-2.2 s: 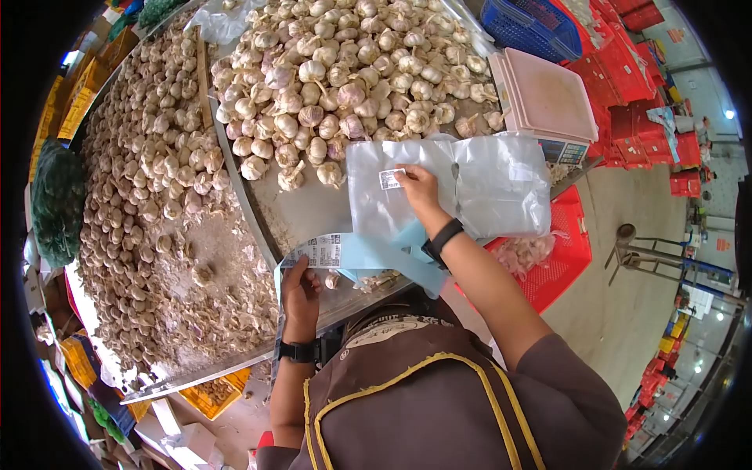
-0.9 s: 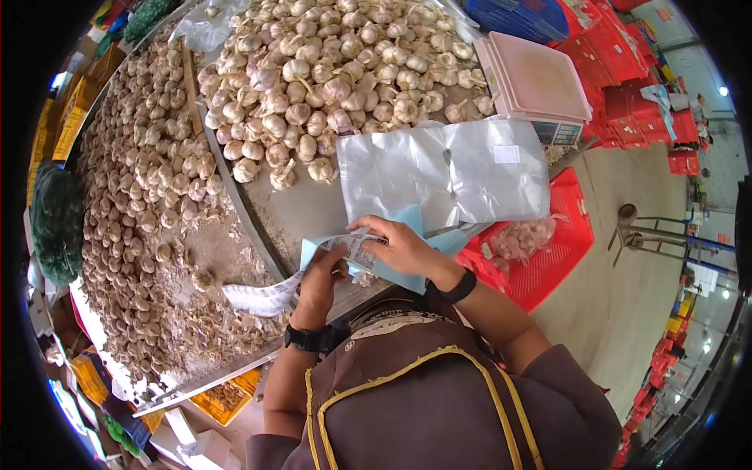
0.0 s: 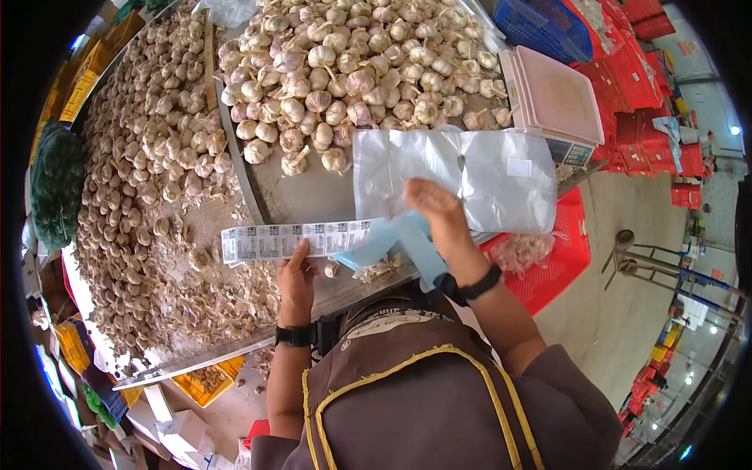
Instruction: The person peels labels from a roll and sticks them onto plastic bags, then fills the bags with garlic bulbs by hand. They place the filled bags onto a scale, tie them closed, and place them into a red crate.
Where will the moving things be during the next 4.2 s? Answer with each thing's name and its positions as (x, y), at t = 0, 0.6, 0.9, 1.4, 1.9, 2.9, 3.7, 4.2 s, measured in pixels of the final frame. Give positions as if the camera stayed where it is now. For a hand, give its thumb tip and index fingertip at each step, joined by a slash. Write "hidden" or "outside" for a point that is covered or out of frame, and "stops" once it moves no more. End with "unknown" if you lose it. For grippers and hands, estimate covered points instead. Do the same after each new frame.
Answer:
label strip with blue backing: (323, 240) (319, 249) (328, 246) (358, 242) (341, 252) (316, 244) (330, 243) (350, 236)
white printed label: (387, 197) (393, 170) (399, 168) hidden hidden hidden hidden hidden
white printed label: hidden hidden hidden hidden (377, 270) (392, 164) hidden hidden
clear plastic bag: (402, 174) (402, 174) (408, 179) (500, 178) (508, 182) (508, 182) hidden hidden
clear plastic bag: hidden hidden hidden (406, 182) (406, 182) (406, 182) (465, 177) (508, 180)
left hand: (303, 245)/(305, 246) (288, 260)/(291, 261) (295, 252)/(298, 254) (334, 237)/(337, 243) (329, 245)/(333, 248) (300, 247)/(301, 252) (310, 245)/(313, 248) (340, 235)/(344, 240)
right hand: (407, 200)/(403, 185) (385, 197)/(393, 189) (402, 183)/(407, 184) (472, 194)/(468, 183) (385, 254)/(378, 250) (401, 159)/(400, 156) (446, 163)/(445, 167) (390, 244)/(380, 215)

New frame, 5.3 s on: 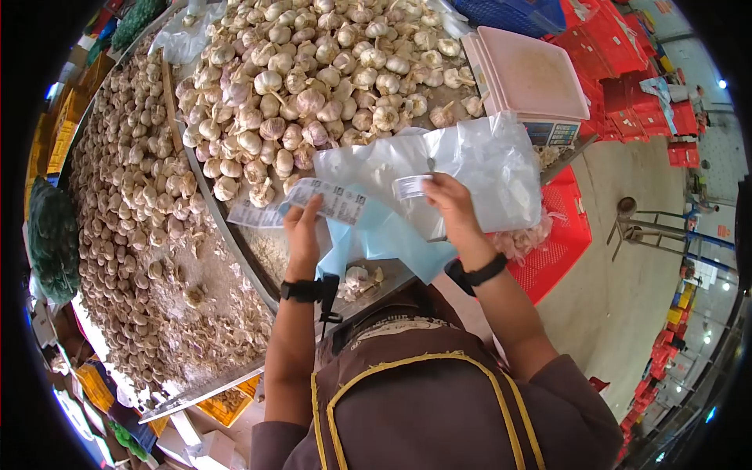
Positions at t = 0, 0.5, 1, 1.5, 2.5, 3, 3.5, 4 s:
label strip with blue backing: (335, 203) (284, 287) (233, 330) (245, 330) (297, 294) (294, 300) (287, 276) (292, 274)
white printed label: (411, 187) (362, 180) (361, 184) (359, 185) hidden hidden hidden hidden
white printed label: hidden hidden hidden hidden hidden (310, 320) (362, 179) (365, 179)
clear plastic bag: (376, 182) (376, 182) (376, 190) (377, 190) (485, 175) stops
left hand: (316, 199)/(320, 196) (243, 294)/(245, 283) (191, 345)/(195, 326) (200, 335)/(204, 319) (270, 288)/(275, 286) (271, 285)/(285, 277) (252, 288)/(259, 293) (254, 287)/(261, 291)
right hand: (425, 184)/(422, 180) (357, 181)/(366, 173) (360, 206)/(368, 202) (355, 213)/(367, 210) (493, 190)/(497, 180) (321, 326)/(310, 317) (361, 182)/(366, 169) (361, 198)/(369, 196)

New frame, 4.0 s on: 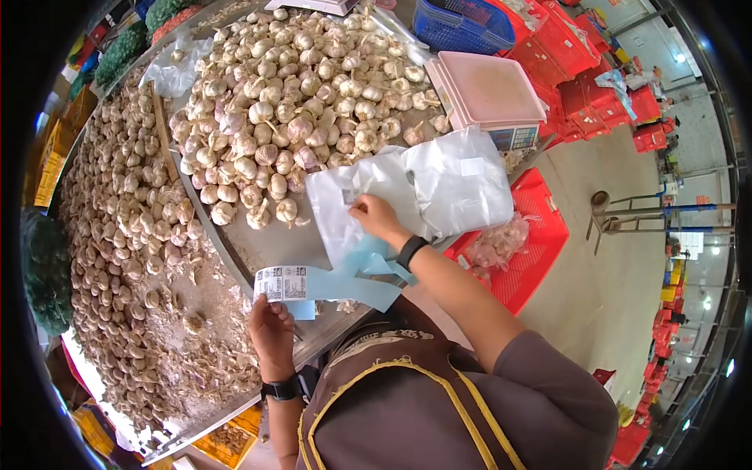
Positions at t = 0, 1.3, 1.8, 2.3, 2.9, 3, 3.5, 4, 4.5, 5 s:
label strip with blue backing: (296, 282) (315, 284) (313, 282) (300, 279) (290, 286) (294, 286) (332, 278) (338, 283) (351, 227) (307, 279)
white printed label: hidden (331, 298) (338, 294) (354, 204) (347, 204) (349, 202) (470, 166) stops
white printed label: hidden hidden hidden hidden hidden hidden hidden (356, 294) (441, 187) (351, 193)
clear plastic bag: (364, 206) (455, 184) (455, 184) (455, 184) (455, 184) (455, 184) hidden hidden hidden hidden
clear plastic bag: hidden (359, 208) (359, 208) (359, 208) (362, 208) (364, 207) (459, 184) stops
left hand: (260, 297)/(267, 300) (305, 281)/(315, 269) (300, 279)/(305, 269) (283, 288)/(288, 287) (273, 298)/(277, 301) (277, 295)/(281, 298) (315, 282)/(316, 277) (317, 269)/(325, 264) (339, 216)/(337, 210) (278, 276)/(276, 261)
right hand: (351, 212)/(357, 211) (339, 293)/(325, 277) (341, 287)/(328, 277) (360, 199)/(359, 195) (344, 222)/(351, 216) (349, 217)/(356, 213) (427, 202)/(427, 188) (367, 299)/(359, 294) (459, 194)/(453, 184) (352, 193)/(349, 188)

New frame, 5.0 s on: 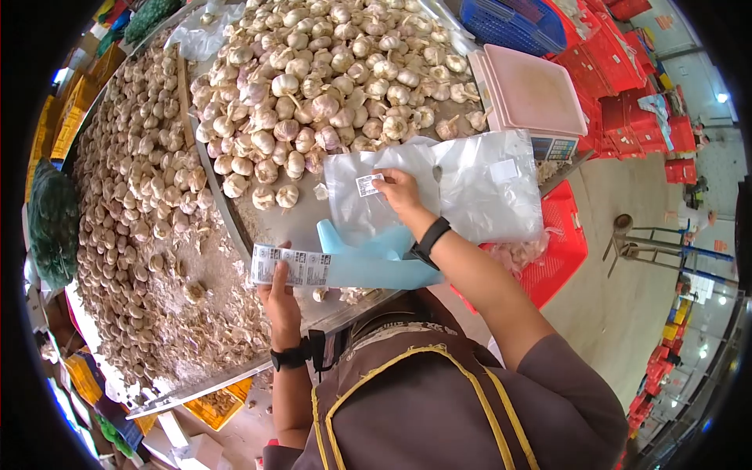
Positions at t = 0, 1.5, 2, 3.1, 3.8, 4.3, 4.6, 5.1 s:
label strip with blue backing: (311, 269) (322, 297) (310, 274) (343, 283) (316, 271) (314, 276) (316, 276) (317, 290)
white printed label: (370, 184) (496, 170) (496, 170) hidden hidden hidden hidden hidden
white printed label: hidden (331, 312) (366, 185) hidden hidden hidden hidden hidden
clear plastic bag: hidden (381, 201) (381, 201) (488, 191) stops
left hand: (281, 263)/(281, 246) (306, 275)/(320, 270) (282, 279)/(290, 279) (318, 276)/(323, 275) (295, 275)/(305, 273) (291, 277)/(301, 276) (292, 279)/(301, 279) (297, 293)/(303, 292)
right hand: (372, 181)/(370, 175) (343, 317)/(325, 300) (369, 183)/(370, 176) (516, 201)/(517, 193) (381, 196)/(381, 189) (374, 185)/(378, 179) (371, 184)/(383, 180) (359, 213)/(370, 205)

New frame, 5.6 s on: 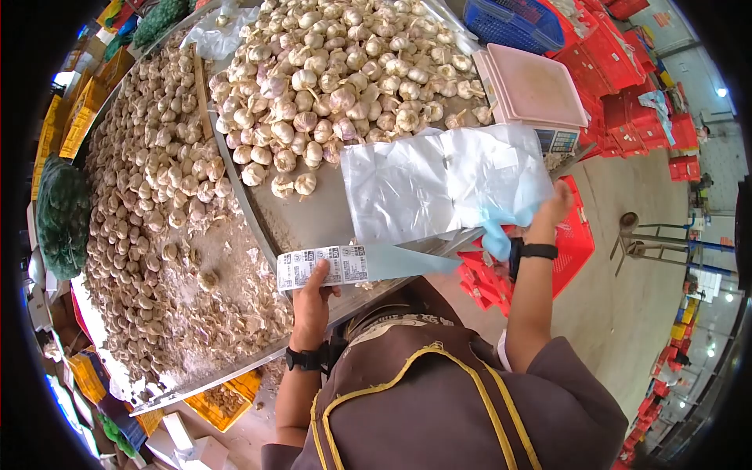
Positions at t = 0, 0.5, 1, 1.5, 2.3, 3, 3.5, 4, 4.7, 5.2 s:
label strip with blue backing: (344, 264) (347, 273) (330, 263) (330, 264) (368, 255) (354, 266) (349, 263) (334, 256) (357, 256) (374, 257)
white printed label: hidden (362, 286) (380, 176) (380, 180) (514, 167) hidden hidden hidden hidden hidden
white printed label: hidden hidden hidden hidden hidden (362, 277) (361, 275) (378, 177) hidden hidden
white printed label: hidden hidden hidden hidden hidden hidden hidden (308, 257) (329, 250) (357, 245)
clear plastic bag: (397, 190) (397, 190) (397, 190) (394, 190) (501, 178) (492, 175) (492, 175) (492, 175) hidden hidden
clear plastic bag: hidden hidden hidden hidden (397, 189) (397, 189) (397, 189) (397, 189) (487, 176) (496, 175)
left hand: (322, 262)/(326, 261) (339, 256)/(344, 251) (315, 260)/(322, 261) (311, 261)/(319, 261) (352, 246)/(354, 246) (337, 245)/(349, 244) (331, 246)/(342, 245) (311, 252)/(322, 257) (331, 246)/(341, 252) (368, 243)/(377, 253)
right hand: (559, 179)/(558, 177) (372, 280)/(358, 271) (378, 172)/(380, 166) (374, 198)/(382, 191) (535, 181)/(533, 180) (375, 271)/(362, 258) (371, 264)/(364, 259) (382, 174)/(390, 162) (492, 164)/(489, 167) (386, 251)/(374, 231)

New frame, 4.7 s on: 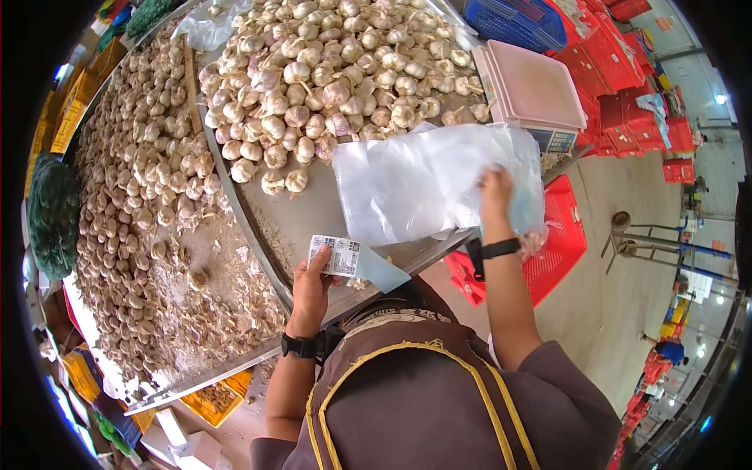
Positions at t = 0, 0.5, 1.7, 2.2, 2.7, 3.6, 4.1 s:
label strip with blue backing: (350, 258) (368, 261) (340, 257) (369, 259) (389, 262) (424, 240) (421, 232)
white printed label: hidden (370, 261) (376, 177) (515, 164) stops
white printed label: (321, 253) (350, 248) (322, 253) (352, 251) (376, 240) (387, 200) (392, 182)
clear plastic bag: (385, 192) (385, 192) (389, 190) (497, 176) stops
clear plastic bag: hidden hidden hidden (398, 185) (398, 185) (413, 173) (415, 168)
left hand: (323, 249)/(333, 254) (362, 247)/(370, 257) (312, 248)/(322, 253) (344, 244)/(352, 256) (373, 245)/(366, 234) (384, 170)/(383, 167) (393, 187)/(394, 176)
right hand: (490, 164)/(486, 167) (380, 255)/(368, 234) (379, 192)/(383, 188) (560, 191)/(559, 187) (391, 253)/(389, 250) (436, 239)/(438, 238) (431, 228)/(426, 227)

